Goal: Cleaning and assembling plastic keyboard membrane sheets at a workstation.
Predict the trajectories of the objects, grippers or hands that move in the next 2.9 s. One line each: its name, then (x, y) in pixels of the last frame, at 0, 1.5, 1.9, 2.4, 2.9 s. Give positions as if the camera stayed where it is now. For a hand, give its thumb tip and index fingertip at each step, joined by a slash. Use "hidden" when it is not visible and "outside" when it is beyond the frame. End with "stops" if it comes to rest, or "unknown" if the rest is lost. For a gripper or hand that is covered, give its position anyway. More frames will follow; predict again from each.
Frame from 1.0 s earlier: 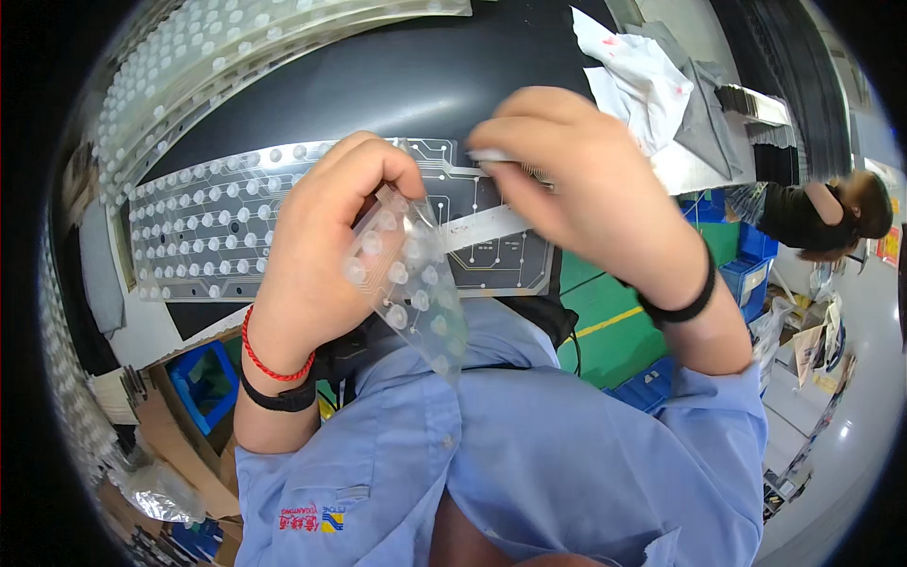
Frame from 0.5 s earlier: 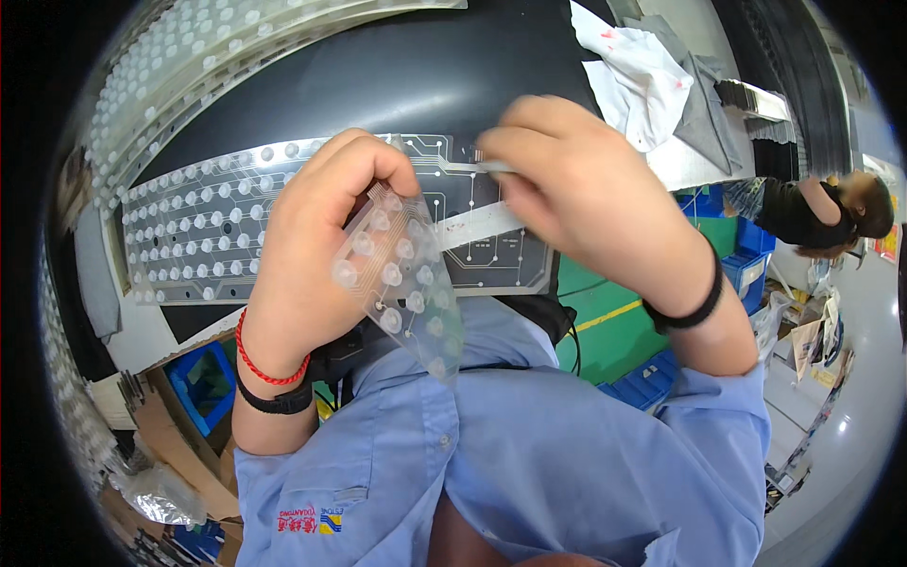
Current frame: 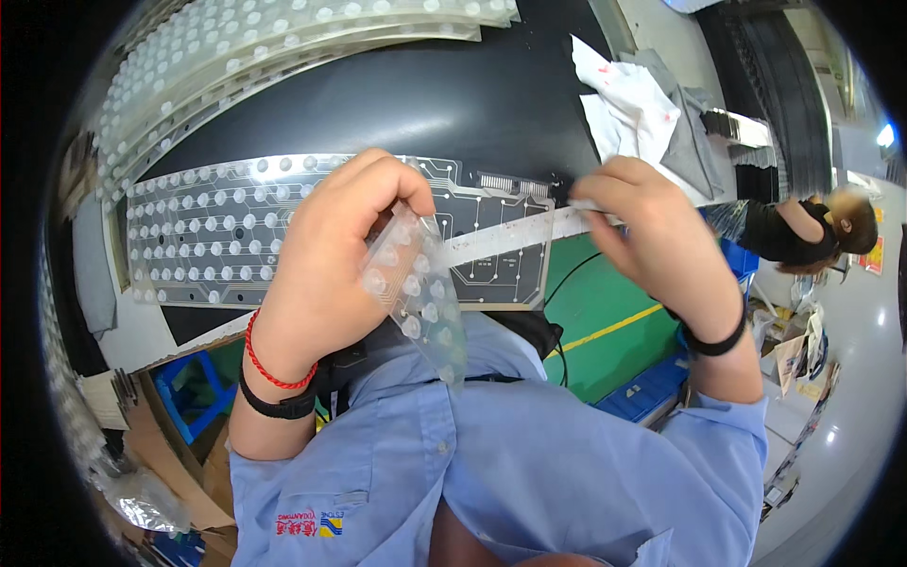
white cloth with red stains: (626, 105) (465, 142) (483, 141) (593, 119) (593, 131)
right hand: (597, 217)/(581, 197) (500, 199)/(485, 174) (509, 189)/(499, 173) (621, 133)/(607, 107) (554, 267)/(534, 255)

